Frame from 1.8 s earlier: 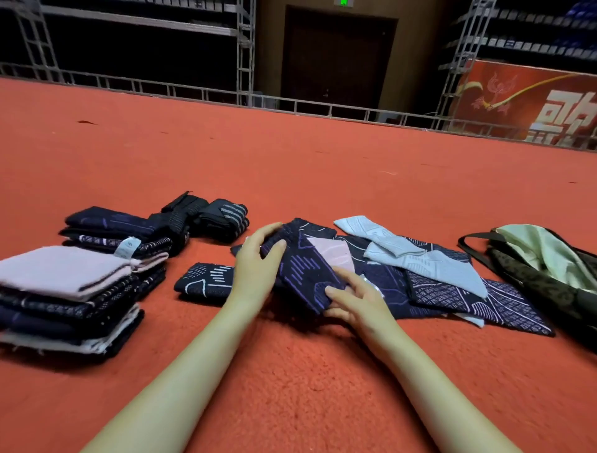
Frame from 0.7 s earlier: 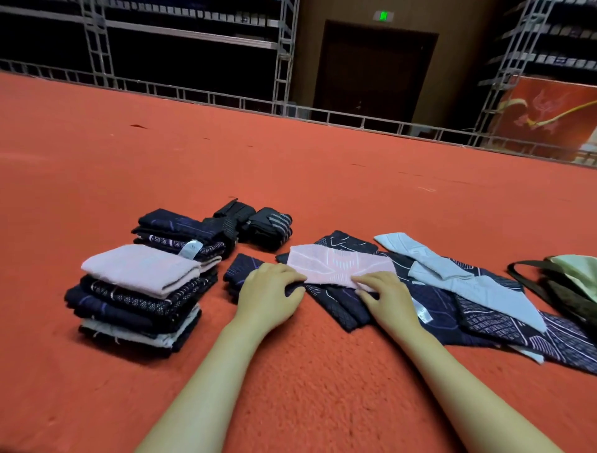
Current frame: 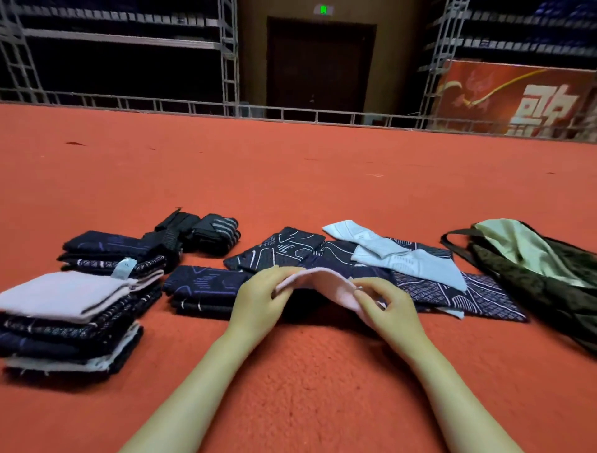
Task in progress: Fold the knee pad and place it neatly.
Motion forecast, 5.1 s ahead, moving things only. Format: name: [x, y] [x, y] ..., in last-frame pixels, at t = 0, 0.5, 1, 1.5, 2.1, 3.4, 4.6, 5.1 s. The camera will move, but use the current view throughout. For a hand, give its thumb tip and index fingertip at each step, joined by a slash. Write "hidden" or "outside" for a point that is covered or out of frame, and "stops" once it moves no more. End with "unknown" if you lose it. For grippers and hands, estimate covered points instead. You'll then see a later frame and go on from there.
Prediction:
pink knee pad: [323, 282] [320, 284] [332, 301] [329, 302] [328, 300] [326, 300] [321, 290] [309, 286]
left hand: [290, 281]/[305, 270] [276, 267]/[282, 255] [290, 280]/[289, 254] [316, 300]/[324, 280] [325, 294]/[322, 274] [319, 286]/[315, 255] [297, 259]/[304, 247] [283, 269]/[290, 240]
right hand: [355, 294]/[347, 289] [364, 290]/[369, 267] [383, 293]/[381, 276] [348, 292]/[342, 281] [336, 314]/[332, 288] [329, 299]/[332, 274] [341, 292]/[336, 280] [330, 299]/[327, 282]

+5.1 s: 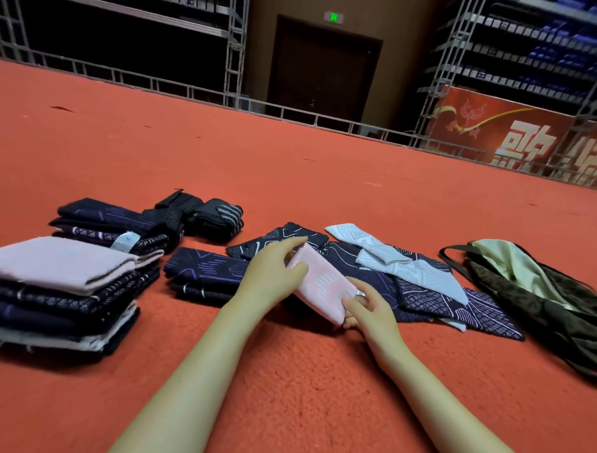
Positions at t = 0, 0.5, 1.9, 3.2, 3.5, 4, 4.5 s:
pink knee pad: [323, 283] [200, 249] [225, 259] stops
navy knee pad with purple pattern and white tag: [384, 292] [384, 292] [352, 288] [350, 282] [339, 315] [336, 315] [323, 318]
left hand: [298, 263]/[307, 234] [201, 247]/[189, 228] [296, 275]/[301, 258] [317, 268]/[331, 251] [302, 272]/[309, 263] [293, 284]/[301, 268] [310, 285]/[321, 273]
right hand: [341, 299]/[339, 282] [233, 256]/[232, 250] [333, 284]/[323, 272] [420, 247]/[417, 239] [395, 270]/[389, 271] [392, 311]/[392, 298] [344, 298]/[331, 301]

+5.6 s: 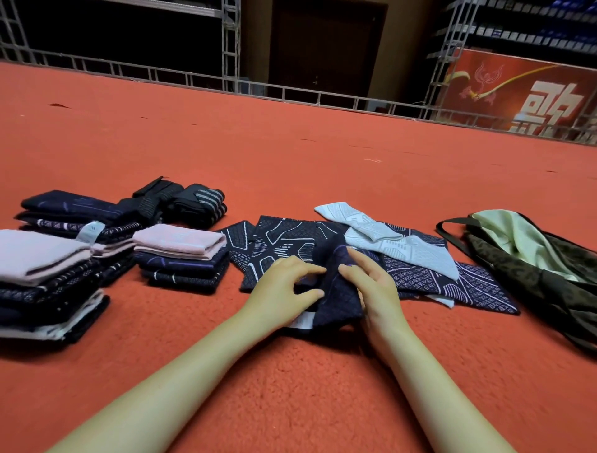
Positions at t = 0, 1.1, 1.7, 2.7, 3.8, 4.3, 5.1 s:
navy knee pad with purple pattern and white tag: [328, 288] [291, 290] [303, 280] [211, 240] [189, 236] stops
black knee pad with white pattern: [278, 249] [278, 249] [278, 249] [278, 249] [302, 275] [330, 291] [339, 284]
left hand: [320, 287]/[326, 267] [282, 268]/[285, 234] [287, 247]/[295, 231] [157, 224]/[159, 221] [247, 238]/[251, 230] [291, 273]/[288, 246] [282, 273]/[291, 260]
right hand: [336, 268]/[335, 250] [304, 291]/[308, 275] [309, 283]/[316, 256] [218, 226]/[210, 218] [323, 269]/[312, 253] [365, 285]/[370, 260] [393, 277]/[399, 262]

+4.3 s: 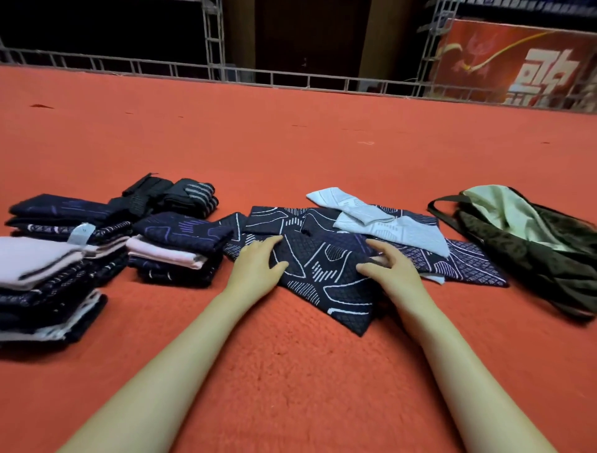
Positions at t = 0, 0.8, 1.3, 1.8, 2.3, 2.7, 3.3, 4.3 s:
black knee pad with white pattern: [322, 276] [331, 268] [318, 273] [312, 271] [323, 275] [327, 271] [317, 266] [292, 255]
left hand: [284, 261]/[279, 234] [274, 261]/[282, 248] [281, 265]/[282, 247] [282, 266]/[281, 248] [318, 271]/[318, 250] [323, 269]/[320, 247] [301, 236]/[318, 230] [278, 224]/[280, 199]
right hand: [356, 268]/[360, 243] [384, 258]/[389, 243] [347, 258]/[353, 230] [328, 277]/[336, 247] [336, 269]/[338, 248] [340, 266]/[349, 241] [330, 266]/[317, 249] [305, 257]/[306, 232]

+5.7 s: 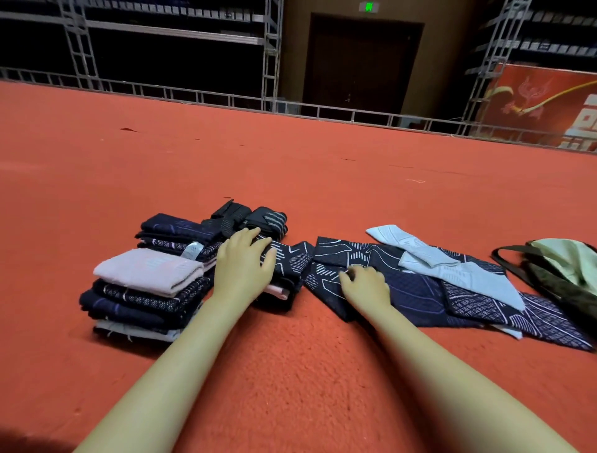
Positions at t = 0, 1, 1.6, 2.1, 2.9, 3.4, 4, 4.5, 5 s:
black knee pad with white pattern: [331, 285] [406, 309] [411, 317] [398, 315] [400, 315] [417, 308] [385, 309] [395, 330] [266, 335]
left hand: [272, 248]/[269, 239] [355, 291]/[349, 267] [355, 298]/[350, 272] [364, 291]/[370, 284] [383, 301]/[381, 282] [397, 304]/[403, 281] [363, 292]/[355, 267] [382, 309]/[376, 280] [243, 315]/[246, 298]
right hand: [340, 272]/[346, 272] [440, 306]/[443, 283] [448, 313]/[460, 288] [405, 309]/[393, 313] [402, 310]/[412, 285] [422, 296]/[417, 277] [389, 310]/[394, 292] [402, 324]/[395, 299] [289, 336]/[293, 305]

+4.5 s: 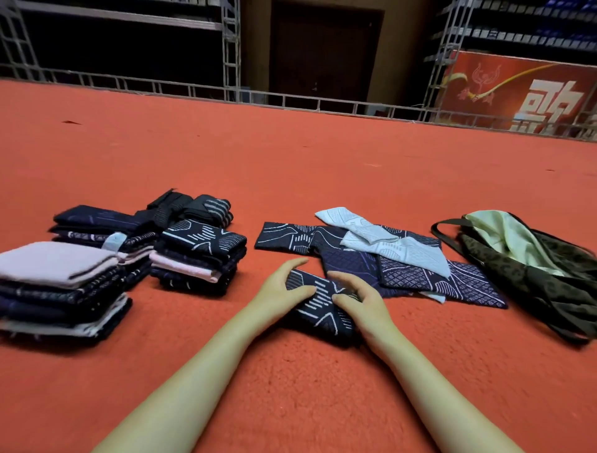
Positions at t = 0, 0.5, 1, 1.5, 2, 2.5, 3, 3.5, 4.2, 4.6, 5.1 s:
black knee pad with white pattern: [320, 305] [191, 319] [173, 319] stops
navy knee pad with purple pattern: [350, 262] [350, 262] [350, 262] [357, 270] [346, 260] [355, 287] [347, 290] [336, 291] [333, 290] [336, 288] [348, 284]
left hand: [312, 286]/[309, 259] [167, 303]/[170, 286] [287, 305]/[293, 299] [349, 289]/[354, 275] [325, 239]/[336, 233] [304, 248]/[308, 241] [312, 265]/[307, 239] [319, 279]/[325, 267] [328, 276]/[330, 259] [329, 279]/[325, 261] [343, 272]/[344, 265]
right hand: [329, 299]/[324, 275] [216, 320]/[222, 289] [363, 301]/[371, 278] [370, 287]/[369, 287] [386, 282]/[377, 262] [402, 272]/[407, 258] [392, 285]/[397, 267] [353, 292]/[342, 291] [350, 291]/[346, 277] [346, 281]/[349, 261] [363, 265]/[358, 254]

